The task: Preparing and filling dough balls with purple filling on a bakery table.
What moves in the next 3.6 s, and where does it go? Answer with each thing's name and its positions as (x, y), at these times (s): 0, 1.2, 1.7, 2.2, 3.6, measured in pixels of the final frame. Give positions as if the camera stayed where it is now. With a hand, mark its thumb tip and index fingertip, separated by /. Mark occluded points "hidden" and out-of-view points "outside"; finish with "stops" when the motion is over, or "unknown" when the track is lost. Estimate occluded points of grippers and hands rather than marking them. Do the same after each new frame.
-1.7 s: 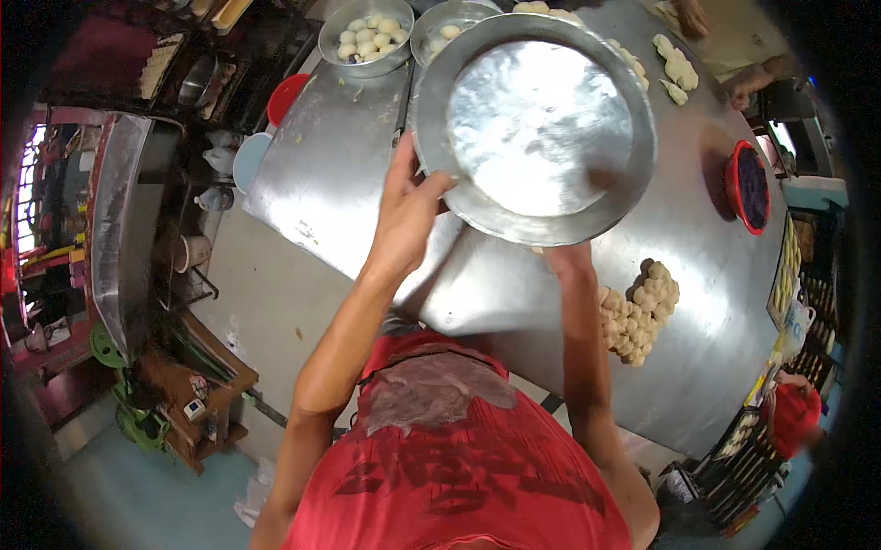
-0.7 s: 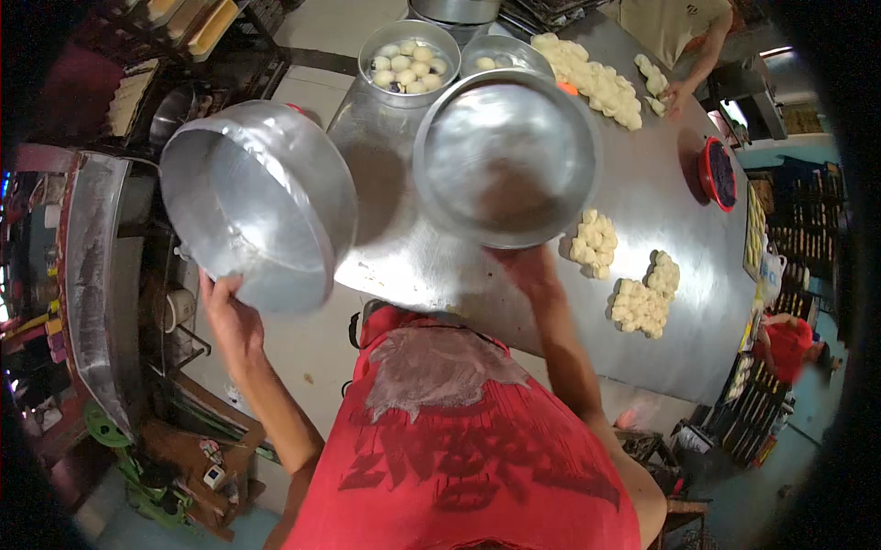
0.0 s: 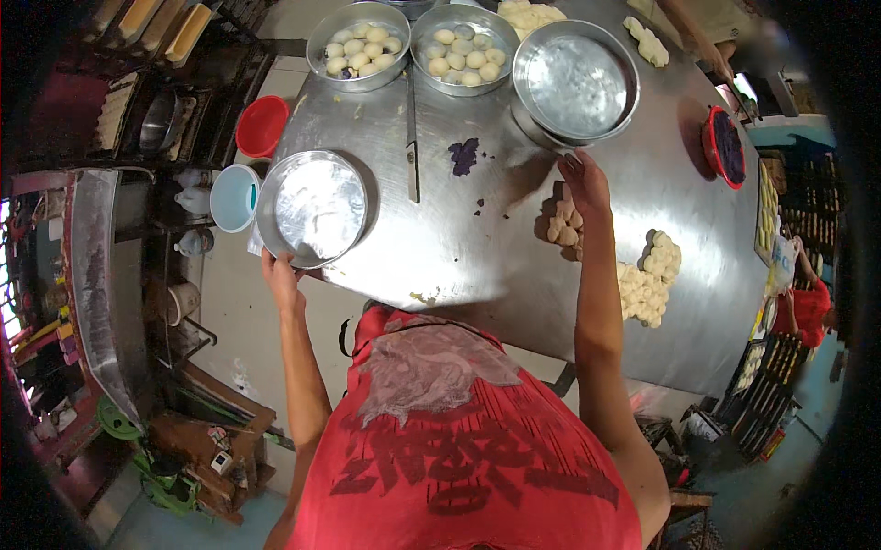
left hand: (286, 253)/(279, 237) (270, 258)/(271, 249) (392, 414)/(387, 415) (400, 413)/(391, 413) (429, 398)/(420, 397)
right hand: (580, 149)/(573, 146) (580, 212)/(588, 199) (705, 151)/(723, 149) (704, 144)/(712, 144) (706, 168)/(712, 155)

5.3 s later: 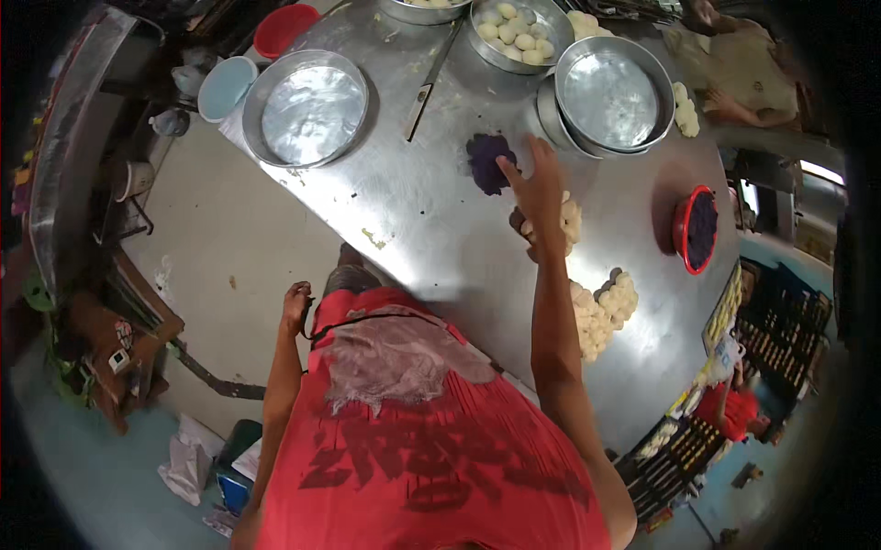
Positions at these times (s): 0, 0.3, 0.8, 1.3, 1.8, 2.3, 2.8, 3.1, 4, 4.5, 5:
lump of purple filling: (489, 161) (485, 140) (477, 126) stops
dough ball: hidden hidden hidden hidden hidden hidden hidden hidden (389, 188) (378, 179) (360, 194)
left hand: (311, 286)/(314, 284) (292, 250)/(296, 249) (274, 226)/(279, 223) (379, 212)/(354, 183) (373, 179)/(400, 186) (312, 156)/(358, 166) (359, 154)/(380, 158) (417, 219)/(428, 220) (380, 175)/(389, 181) (371, 177)/(384, 170) (354, 193)/(364, 189)
right hand: (487, 168)/(507, 135) (478, 141)/(496, 127) (487, 135)/(506, 123) (465, 182)/(474, 164) (447, 191)/(455, 179) (337, 187)/(335, 169) (518, 232)/(526, 215) (534, 245)/(552, 229) (480, 180)/(484, 172) (510, 142)/(517, 138) (461, 189)/(469, 179)

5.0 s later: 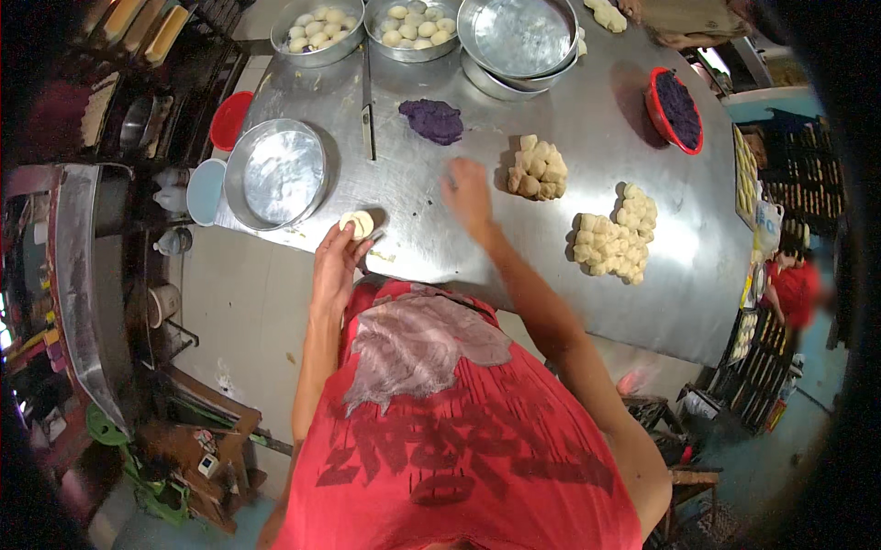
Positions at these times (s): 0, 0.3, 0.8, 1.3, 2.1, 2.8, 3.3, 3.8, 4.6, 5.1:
dough ball: (357, 224) (350, 244) (381, 224) (400, 218) (398, 216) (404, 214) (373, 215) stops
dough ball: hidden hidden hidden hidden hidden hidden hidden (500, 215) (398, 211) (386, 224)
left hand: (349, 224)/(357, 217) (346, 248)/(349, 238) (374, 225)/(384, 215) (391, 223)/(402, 200) (393, 221)/(391, 214) (400, 218)/(402, 202) (391, 223)/(380, 200) (482, 218)/(501, 192) (411, 217)/(411, 196) (388, 226)/(385, 219)
right hand: (442, 181)/(445, 169) (427, 235)/(414, 226) (399, 217)/(396, 206) (404, 215)/(409, 204) (411, 220)/(408, 219) (507, 189)/(506, 176) (550, 187)/(556, 178) (507, 208)/(501, 209) (543, 217)/(553, 206) (432, 178)/(428, 174)

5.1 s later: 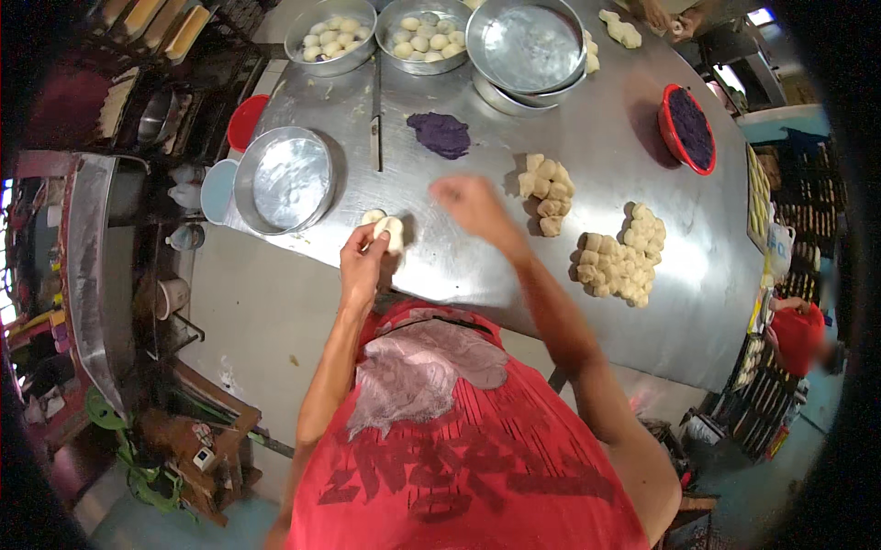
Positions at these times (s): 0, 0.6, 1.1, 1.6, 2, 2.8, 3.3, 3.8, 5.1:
dough ball: (390, 234) (389, 224) (424, 234) (421, 235) (435, 232) (436, 229) hidden hidden hidden
pinch of purple filling: hidden (440, 166) (426, 230) hidden hidden hidden hidden hidden hidden
left hand: (391, 236)/(389, 228) (377, 220)/(386, 212) (405, 225)/(421, 213) (419, 244)/(415, 218) (428, 228)/(428, 229) (371, 218)/(368, 203) (399, 224)/(390, 211) (405, 211)/(406, 197) (417, 230)/(421, 219)
right hand: (437, 190)/(434, 186) (449, 169)/(445, 154) (425, 234)/(423, 222) (429, 235)/(429, 222) (446, 230)/(439, 218) (439, 228)/(444, 211) (500, 242)/(507, 230) (472, 220)/(468, 204) (469, 235)/(468, 226)

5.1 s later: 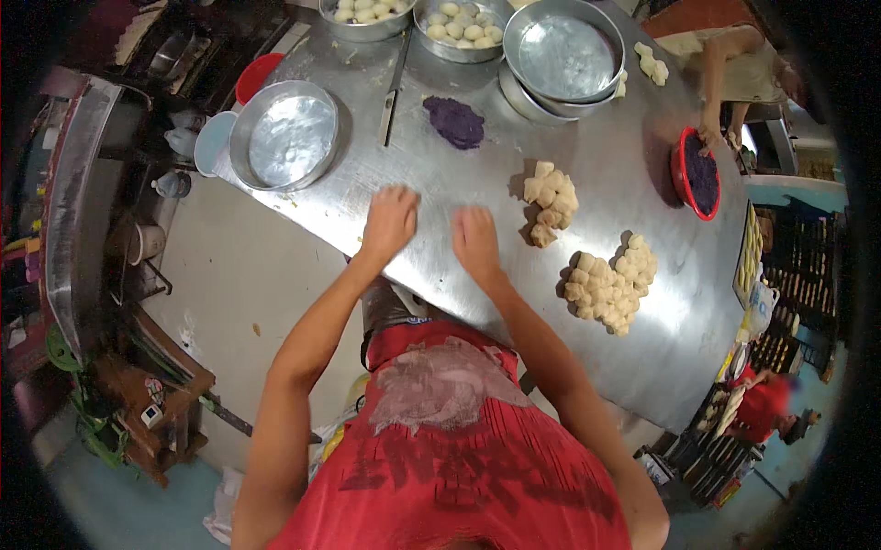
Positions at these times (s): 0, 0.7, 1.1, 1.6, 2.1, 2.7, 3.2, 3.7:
dough ball: hidden (389, 238) (275, 114) (285, 117) (278, 127) stops
dough ball: hidden (465, 243) (303, 112) stops
dough ball: hidden hidden hidden hidden hidden (432, 232) (395, 210) (436, 232)
pinch of purple filling: hidden hidden hidden hidden hidden hidden (488, 139) (439, 234)
left hand: (410, 214)/(416, 203) (396, 237)/(403, 226) (281, 125)/(273, 107) (288, 127)/(285, 111) (342, 196)/(338, 170) (434, 226)/(436, 228) (390, 204)/(392, 195) (428, 237)/(436, 215)
right hand: (462, 230)/(463, 220) (464, 236)/(468, 219) (303, 126)/(306, 102) (305, 129)/(309, 108) (479, 227)/(484, 231) (446, 223)/(440, 213) (489, 134)/(492, 127) (448, 229)/(449, 209)

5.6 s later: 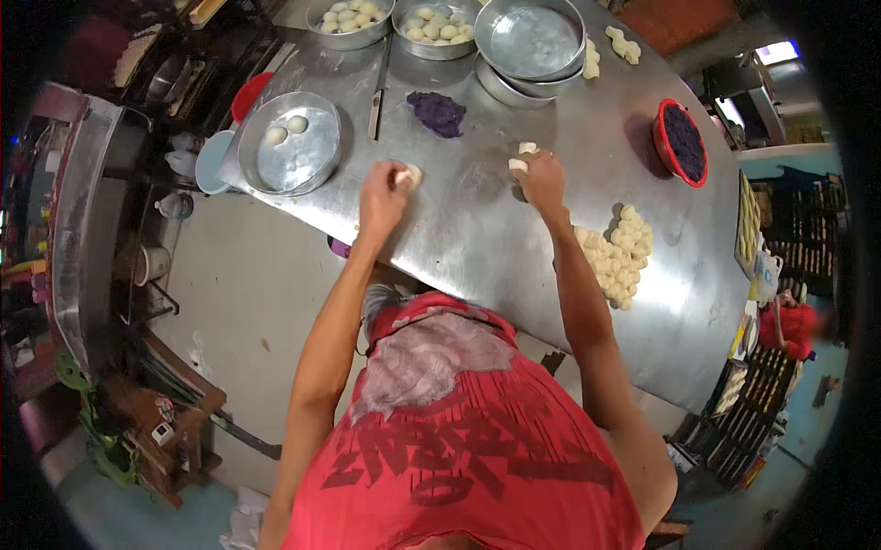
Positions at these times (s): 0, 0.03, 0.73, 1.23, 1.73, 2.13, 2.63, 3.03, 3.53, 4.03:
cluster of dough pieces: (529, 162) (530, 163) (587, 174) (539, 197) stops
dough ball: (409, 176) (401, 171) (390, 165) stops
dough ball: hidden hidden (438, 221) (415, 222) (412, 229) (386, 226) (407, 229) (437, 229) (436, 222) (448, 216)
pinch of purple filling: hidden hidden hidden hidden hidden hidden (442, 168) (443, 225) hidden hidden
left hand: (415, 193)/(410, 180) (406, 184)/(400, 170) (455, 230)/(457, 214) (409, 220)/(413, 213) (414, 226)/(414, 218) (392, 229)/(390, 217) (407, 226)/(414, 223) (434, 227)/(447, 225) (428, 231)/(436, 220) (437, 222)/(437, 207)
right hand: (523, 168)/(525, 156) (521, 168)/(523, 155) (600, 168)/(588, 168) (468, 211)/(469, 197) (469, 206)/(465, 195) (446, 141)/(458, 135) (442, 167)/(441, 162) (451, 227)/(446, 219) (440, 223)/(442, 221) (451, 220)/(448, 212)

